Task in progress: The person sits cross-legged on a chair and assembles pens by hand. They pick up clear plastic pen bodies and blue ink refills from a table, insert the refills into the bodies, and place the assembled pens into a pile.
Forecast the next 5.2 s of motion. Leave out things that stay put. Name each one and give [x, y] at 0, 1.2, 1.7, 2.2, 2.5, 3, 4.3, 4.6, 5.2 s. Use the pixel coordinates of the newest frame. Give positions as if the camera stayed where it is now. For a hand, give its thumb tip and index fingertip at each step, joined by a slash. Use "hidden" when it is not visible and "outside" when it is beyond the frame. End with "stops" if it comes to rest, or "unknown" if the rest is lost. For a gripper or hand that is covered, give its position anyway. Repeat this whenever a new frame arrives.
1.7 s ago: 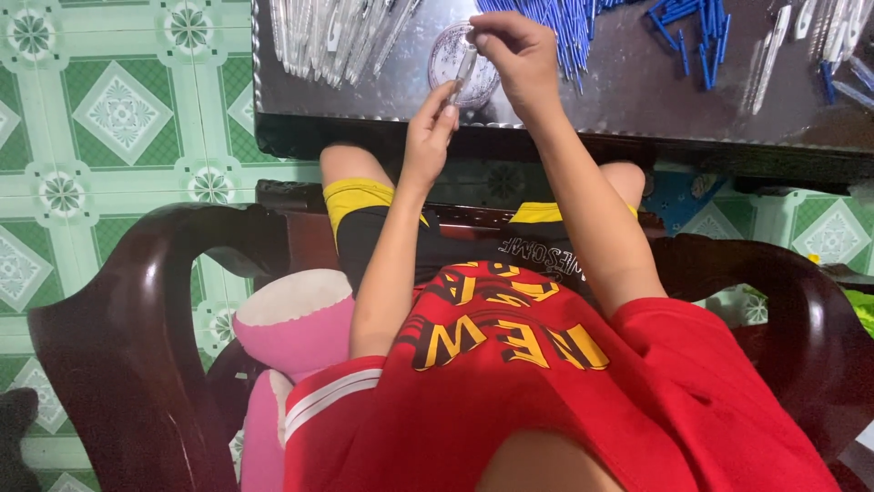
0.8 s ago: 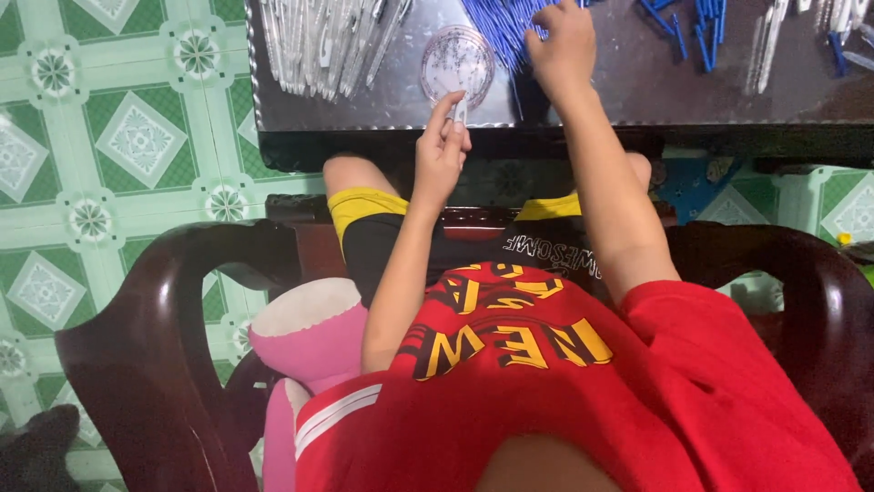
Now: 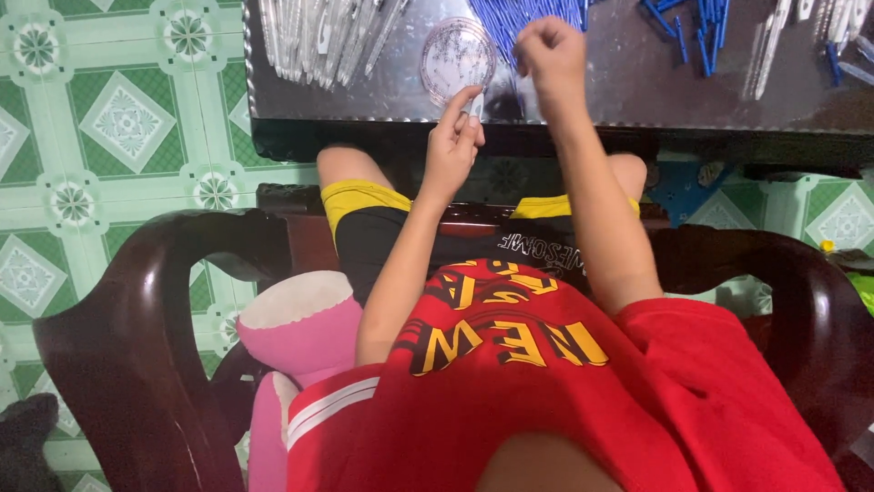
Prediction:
clear pen body with white clip: [472, 109] [484, 118] [515, 129] [486, 144] [500, 149] [498, 144] [493, 151] [497, 162] [498, 162]
thin blue ink refill: hidden [499, 80] [535, 80] [499, 84] [523, 87] [537, 76] [532, 87] [536, 95] [499, 162]
short blue pen plunger: hidden hidden hidden hidden [598, 1] [578, 8] [584, 22] [572, 34] [527, 83]
left hand: [477, 116]/[483, 89] [486, 122]/[493, 86] [517, 124]/[525, 89] [492, 123]/[497, 94] [508, 131]/[517, 100] [502, 138]/[514, 108] [498, 145]/[512, 116] [504, 149]/[507, 128] [503, 136]/[510, 118]
right hand: [522, 42]/[516, 46] [489, 80]/[500, 85] [538, 85]/[545, 71] [648, 22]/[656, 26] outside outside [605, 8]/[586, 2] [569, 36]/[564, 15] [534, 76]/[519, 59]

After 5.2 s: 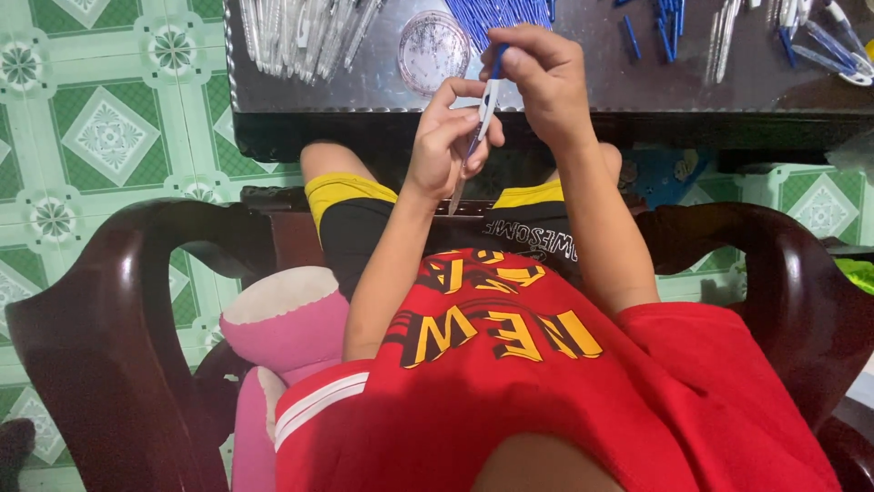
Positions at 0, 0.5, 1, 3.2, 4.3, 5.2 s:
clear pen body with white clip: [474, 139] [478, 146] [491, 162] hidden hidden hidden
thin blue ink refill: [475, 139] [477, 151] [484, 171] hidden hidden hidden
short blue pen plunger: [497, 60] [514, 70] [538, 89] hidden hidden hidden
left hand: [477, 114]/[483, 97] [484, 127]/[497, 99] [484, 156]/[521, 111] [431, 73]/[421, 59] [449, 64]/[456, 55] [393, 19]/[394, 0]
right hand: [503, 52]/[488, 37] [518, 58]/[513, 45] [549, 85]/[532, 69] outside [452, 53]/[451, 61] [481, 33]/[484, 36]

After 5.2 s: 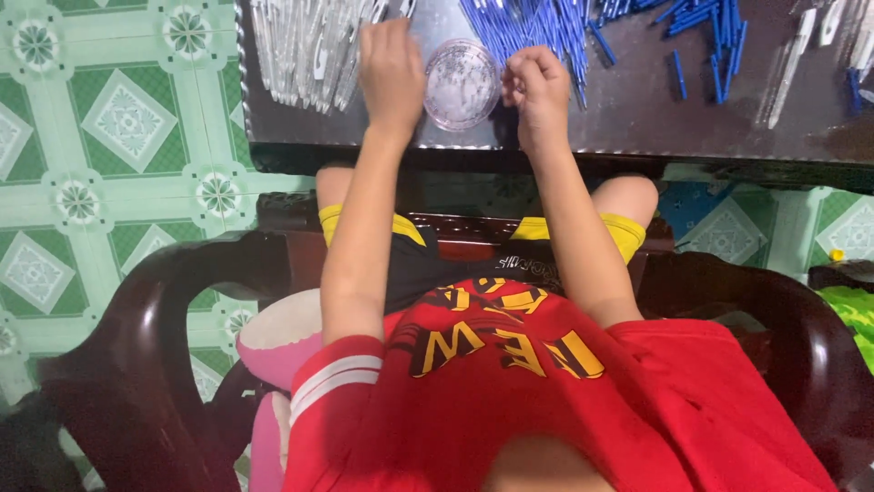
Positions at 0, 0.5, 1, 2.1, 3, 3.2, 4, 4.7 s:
clear pen body with white clip: hidden outside [431, 133] [456, 185] [483, 154] [483, 159] [472, 135] [509, 131]
thin blue ink refill: hidden hidden hidden hidden [550, 117] [529, 105] [574, 105] [569, 89]
left hand: [415, 44]/[416, 24] [393, 30]/[393, 7] [426, 137]/[432, 122] [463, 184]/[462, 170] [488, 154]/[493, 143] [495, 146]/[499, 158] [502, 117]/[508, 108] [513, 126]/[517, 119]
right hand: [509, 65]/[511, 69] [527, 53]/[522, 51] [461, 120]/[453, 118] [549, 66]/[550, 71] [512, 132]/[511, 139] [540, 114]/[545, 104] [549, 101]/[535, 108] [540, 83]/[531, 107]

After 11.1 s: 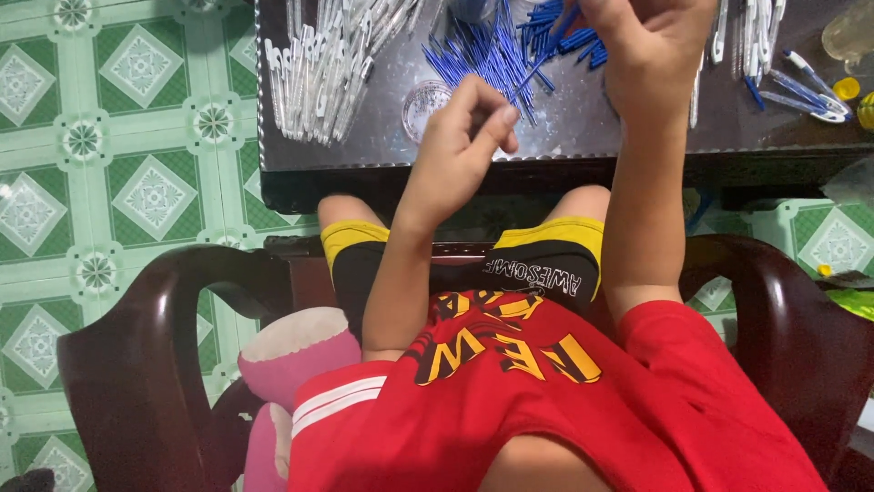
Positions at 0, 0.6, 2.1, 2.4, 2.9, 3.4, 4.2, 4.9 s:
clear pen body with white clip: hidden [468, 159] [493, 142] [498, 153] [516, 175] [517, 190] [526, 193] [530, 185]
thin blue ink refill: [527, 77] [473, 151] [487, 151] [492, 161] [507, 181] [511, 197] [518, 203] hidden
short blue pen plunger: hidden [513, 80] [557, 108] [564, 120] [589, 150] [594, 167] [609, 167] [599, 168]
left hand: [511, 114]/[506, 124] [486, 120]/[486, 69] [477, 162]/[473, 137] [476, 173]/[476, 145] [492, 196]/[494, 182] [494, 210]/[500, 189] [498, 206]/[501, 190] [497, 201]/[498, 182]

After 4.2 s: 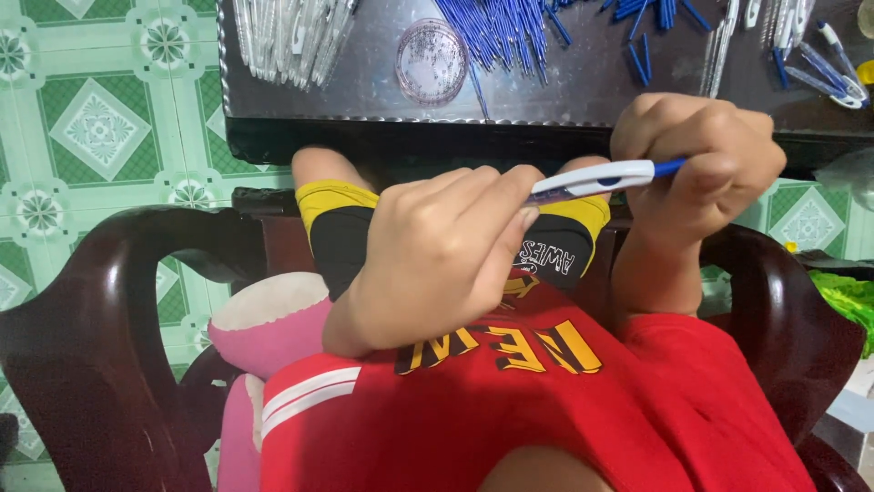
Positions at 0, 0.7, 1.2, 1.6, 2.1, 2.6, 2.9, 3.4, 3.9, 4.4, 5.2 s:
short blue pen plunger: [669, 168] [648, 161] hidden hidden hidden hidden hidden hidden hidden hidden hidden
clear pen body with white clip: hidden hidden hidden hidden hidden hidden hidden hidden [349, 14] [367, 53] [459, 92]
left hand: [527, 203]/[533, 183] [522, 191]/[525, 168] [420, 73]/[410, 62] [441, 83]/[426, 61] [431, 72]/[428, 68] [422, 75]/[421, 74] [436, 77]/[433, 79] [449, 76]/[447, 76] [345, 28]/[334, 19] [369, 53]/[368, 39] [429, 127]/[443, 97]
right hand: [711, 163]/[656, 175] [652, 175]/[602, 141] unknown

